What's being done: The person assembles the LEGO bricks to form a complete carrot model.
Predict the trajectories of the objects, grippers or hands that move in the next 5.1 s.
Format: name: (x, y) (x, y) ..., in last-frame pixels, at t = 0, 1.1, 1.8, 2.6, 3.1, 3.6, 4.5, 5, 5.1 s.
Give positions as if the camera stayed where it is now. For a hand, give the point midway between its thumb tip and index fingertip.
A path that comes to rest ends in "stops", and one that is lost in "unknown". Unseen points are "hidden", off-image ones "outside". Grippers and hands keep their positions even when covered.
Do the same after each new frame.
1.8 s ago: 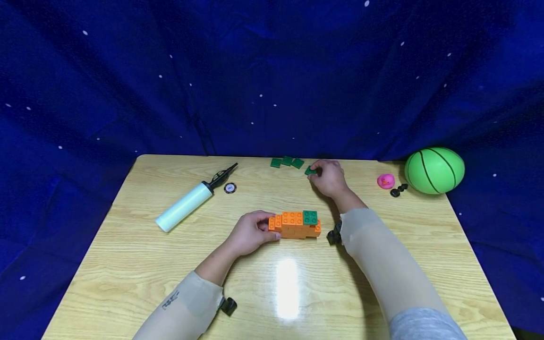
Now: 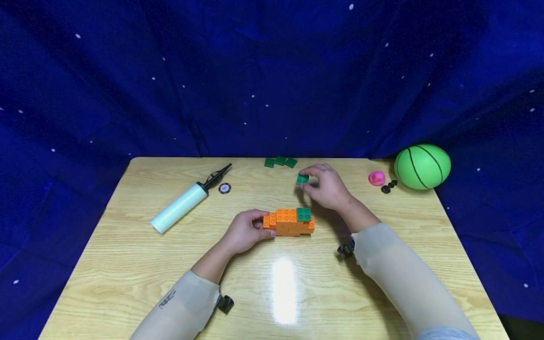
green square LEGO plate: (303, 179) (295, 193) (291, 209) (290, 214) (290, 214) (290, 215) (285, 205) stops
right hand: (303, 178) (294, 192) (291, 209) (290, 212) (290, 213) (291, 214) (285, 206) stops

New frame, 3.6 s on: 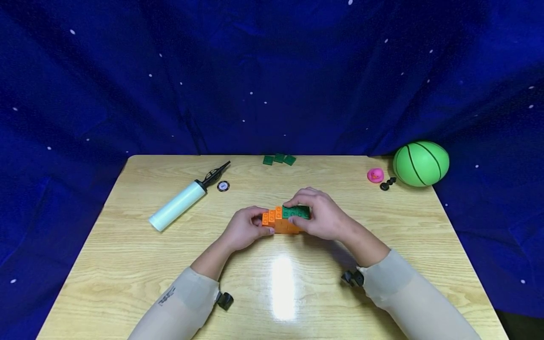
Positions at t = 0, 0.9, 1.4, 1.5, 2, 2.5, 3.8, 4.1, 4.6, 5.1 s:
left hand: (277, 220) (271, 212) (271, 211) (270, 211) (271, 212) (271, 212) (257, 202) (258, 194) (264, 179) (267, 170)
right hand: (289, 212) (284, 203) (284, 203) (284, 203) (292, 205) (302, 213) stops

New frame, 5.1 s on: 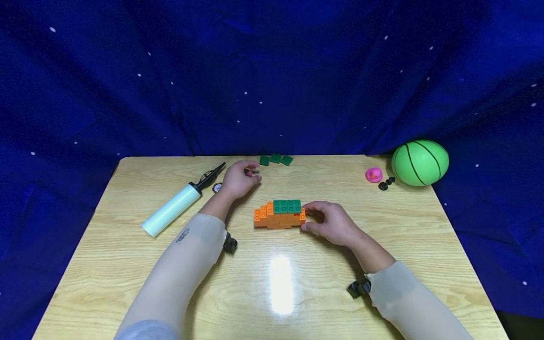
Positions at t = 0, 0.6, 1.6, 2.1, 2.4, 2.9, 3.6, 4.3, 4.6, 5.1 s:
green square LEGO plate: (264, 161) (265, 162) (265, 176) (266, 184) (265, 187) (262, 188) (261, 192) (266, 204) stops
left hand: (264, 171) (266, 164) (267, 180) (269, 186) (269, 188) (266, 189) (266, 195) (270, 206) (271, 210) (275, 206)

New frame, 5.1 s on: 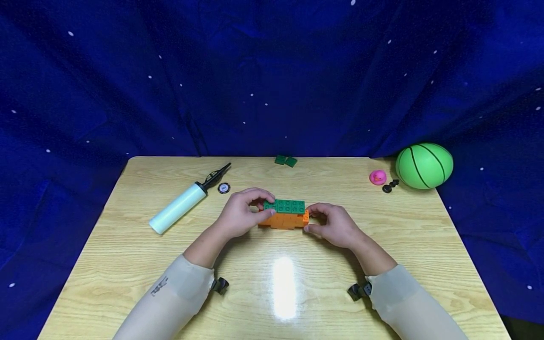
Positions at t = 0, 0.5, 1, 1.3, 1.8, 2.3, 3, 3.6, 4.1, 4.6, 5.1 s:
left hand: (279, 206) (279, 205) (279, 205) (279, 205) (273, 209) (269, 214) (262, 208) (268, 187) (273, 177) (276, 165) (280, 164)

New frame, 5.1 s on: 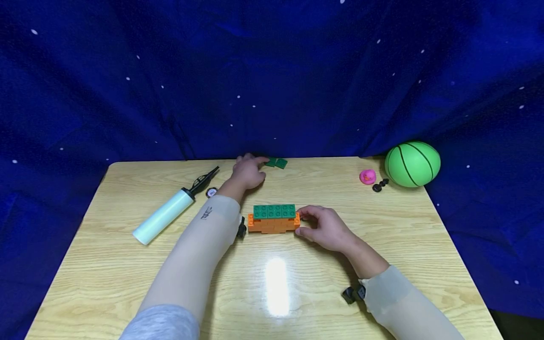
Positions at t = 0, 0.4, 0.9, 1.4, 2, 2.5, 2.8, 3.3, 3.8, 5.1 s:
green square LEGO plate: (270, 162) (265, 172) (256, 179) (253, 184) (251, 188) (248, 189) (246, 194) (252, 205) stops
left hand: (270, 166) (267, 174) (262, 181) (262, 184) (259, 186) (254, 188) (253, 194) (258, 206) (260, 209) (262, 209)

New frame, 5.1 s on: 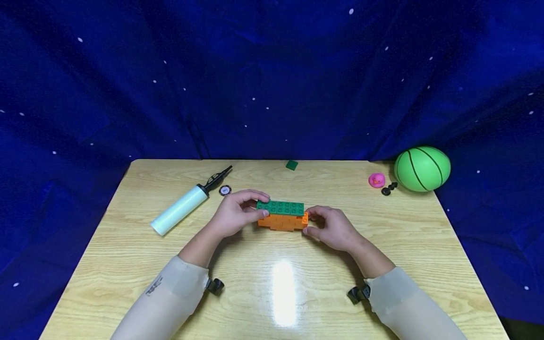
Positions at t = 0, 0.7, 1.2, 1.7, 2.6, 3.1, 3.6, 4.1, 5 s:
green square LEGO plate: (292, 164) (292, 164) (292, 164) (292, 164) (292, 164) (292, 164) (291, 166) (292, 171) (299, 183)
left hand: (272, 206) (270, 216) stops
right hand: (305, 220) (306, 219) (307, 219) (307, 207) (298, 182) (296, 170) (292, 166) (293, 171) (300, 182)

